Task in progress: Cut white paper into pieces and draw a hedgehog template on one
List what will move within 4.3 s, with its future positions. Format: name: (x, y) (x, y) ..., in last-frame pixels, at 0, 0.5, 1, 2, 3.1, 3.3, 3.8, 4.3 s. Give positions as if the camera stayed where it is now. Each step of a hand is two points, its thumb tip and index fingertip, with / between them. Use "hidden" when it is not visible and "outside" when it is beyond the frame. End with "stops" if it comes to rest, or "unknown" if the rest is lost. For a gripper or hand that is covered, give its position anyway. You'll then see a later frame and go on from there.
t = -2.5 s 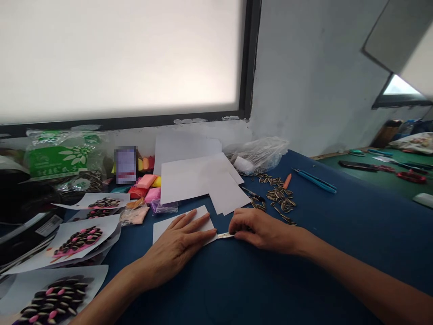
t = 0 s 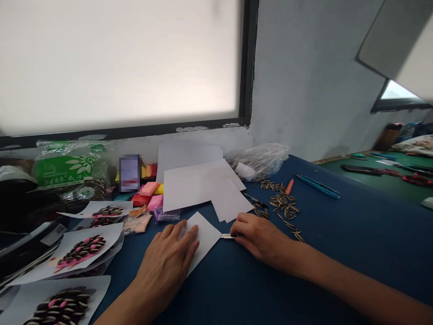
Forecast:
slim metal craft knife: (233, 237) (232, 234) (233, 234) (232, 238) (227, 247) (226, 248) (222, 254) (224, 247)
left hand: (196, 238)/(197, 228) (207, 246)/(213, 228) (209, 248)/(219, 228) (210, 248)/(220, 230) unknown
right hand: (237, 237)/(232, 241) (236, 234)/(231, 238) (237, 234)/(233, 238) (237, 238)/(232, 242) (233, 247)/(228, 252) (232, 248)/(227, 253) (229, 255)/(223, 260) (229, 249)/(223, 252)

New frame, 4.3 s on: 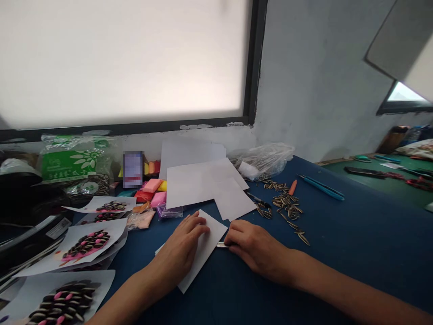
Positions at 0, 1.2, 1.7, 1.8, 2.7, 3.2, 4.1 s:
slim metal craft knife: (227, 246) (226, 247) (225, 249) (224, 251) (218, 260) (215, 263) (211, 270)
left hand: (193, 234)/(210, 233) (200, 256)/(212, 230) unknown
right hand: (232, 247)/(227, 251) (230, 248)/(226, 253) (229, 249)/(226, 255) (229, 251)/(225, 257) (225, 260)/(218, 266) (222, 264)/(218, 270) (218, 268)/(213, 275)

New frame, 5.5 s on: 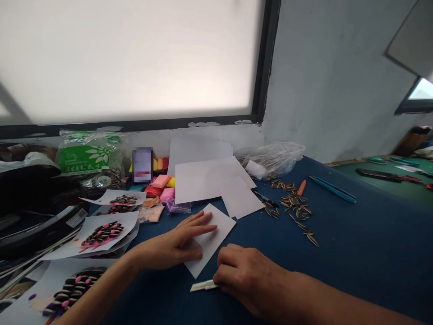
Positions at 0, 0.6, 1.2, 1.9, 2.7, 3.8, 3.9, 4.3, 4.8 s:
white paper piece: (203, 238) (204, 235) (204, 237) (210, 230) (210, 246) (202, 222) (193, 225) (199, 220) (195, 245)
white paper piece: hidden hidden hidden (217, 262) (220, 273) (234, 230) (238, 208) (246, 184) (234, 190)
slim metal craft knife: (215, 284) (271, 234) (285, 235) (303, 235) stops
left hand: (199, 254)/(218, 227) (194, 243)/(212, 234) (194, 225)/(195, 218) (203, 221)/(196, 215) (201, 236)/(196, 231) (198, 211)/(199, 221) (197, 214)/(197, 222) (193, 218)/(196, 216) (199, 235)/(195, 235)
right hand: (222, 284)/(221, 291) (282, 234)/(274, 242) (267, 226)/(264, 230) (242, 237)/(240, 235) (244, 238)/(237, 234) (247, 208)/(247, 223) (256, 195)/(253, 202) (262, 186)/(256, 181) (254, 193)/(253, 172)

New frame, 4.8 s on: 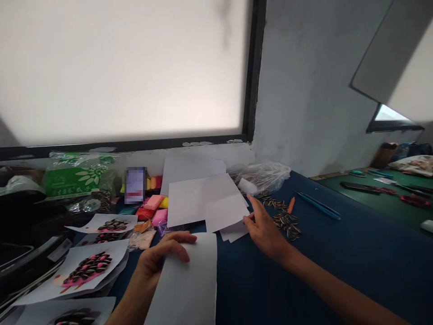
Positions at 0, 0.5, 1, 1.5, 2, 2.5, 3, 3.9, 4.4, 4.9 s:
white paper piece: (186, 282) (211, 271) (208, 295) (213, 305) (211, 307) (211, 307) (211, 307) (216, 304) stops
black pen: (258, 220) (258, 220) (258, 220) (259, 220) (257, 218) (232, 269) (229, 264) (236, 268) stops
left hand: (191, 264)/(187, 265) (189, 242)/(193, 230) (193, 264)/(197, 270) (194, 270)/(201, 269) (194, 267)/(200, 266) (222, 291)/(227, 271) (202, 273)/(208, 259) outside/(207, 259) outside/(205, 259) outside/(204, 259)
right hand: (244, 214)/(244, 193) (226, 253)/(229, 253) (240, 238)/(248, 253) (262, 220)/(255, 219) (254, 216)/(245, 212) (228, 253)/(225, 239) (226, 242)/(225, 257) (226, 268)/(227, 278) (224, 271)/(229, 279) (222, 272)/(227, 280)

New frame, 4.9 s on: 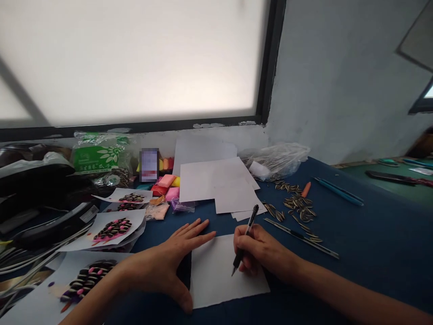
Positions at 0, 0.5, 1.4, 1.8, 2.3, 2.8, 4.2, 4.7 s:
black pen: (245, 241) (246, 239) (246, 239) (233, 239) (236, 238) (232, 240) stops
left hand: (197, 318)/(215, 233) (200, 310)/(215, 233) (218, 300)/(220, 238) (211, 300)/(215, 232) (210, 302)/(210, 228) (210, 303)/(209, 229) (206, 296)/(212, 231) (209, 292)/(213, 232)
right hand: (233, 244)/(238, 251) (233, 241)/(239, 249) (231, 240)/(231, 250) (218, 243)/(223, 254) (219, 241)/(221, 251) (215, 242)/(219, 255) (216, 243)/(222, 249) (216, 249)/(221, 252)

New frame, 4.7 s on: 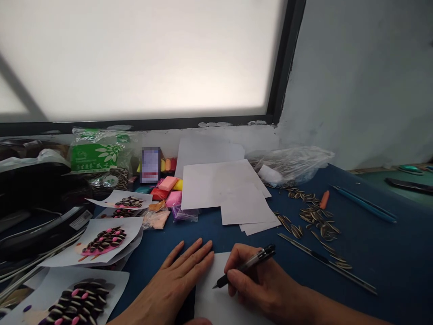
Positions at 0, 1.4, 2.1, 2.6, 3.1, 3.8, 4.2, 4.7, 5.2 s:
left hand: outside/(220, 255) outside/(210, 248) outside/(219, 252) stops
right hand: (224, 276)/(230, 279) (224, 270)/(227, 277) (225, 276)/(222, 278) stops

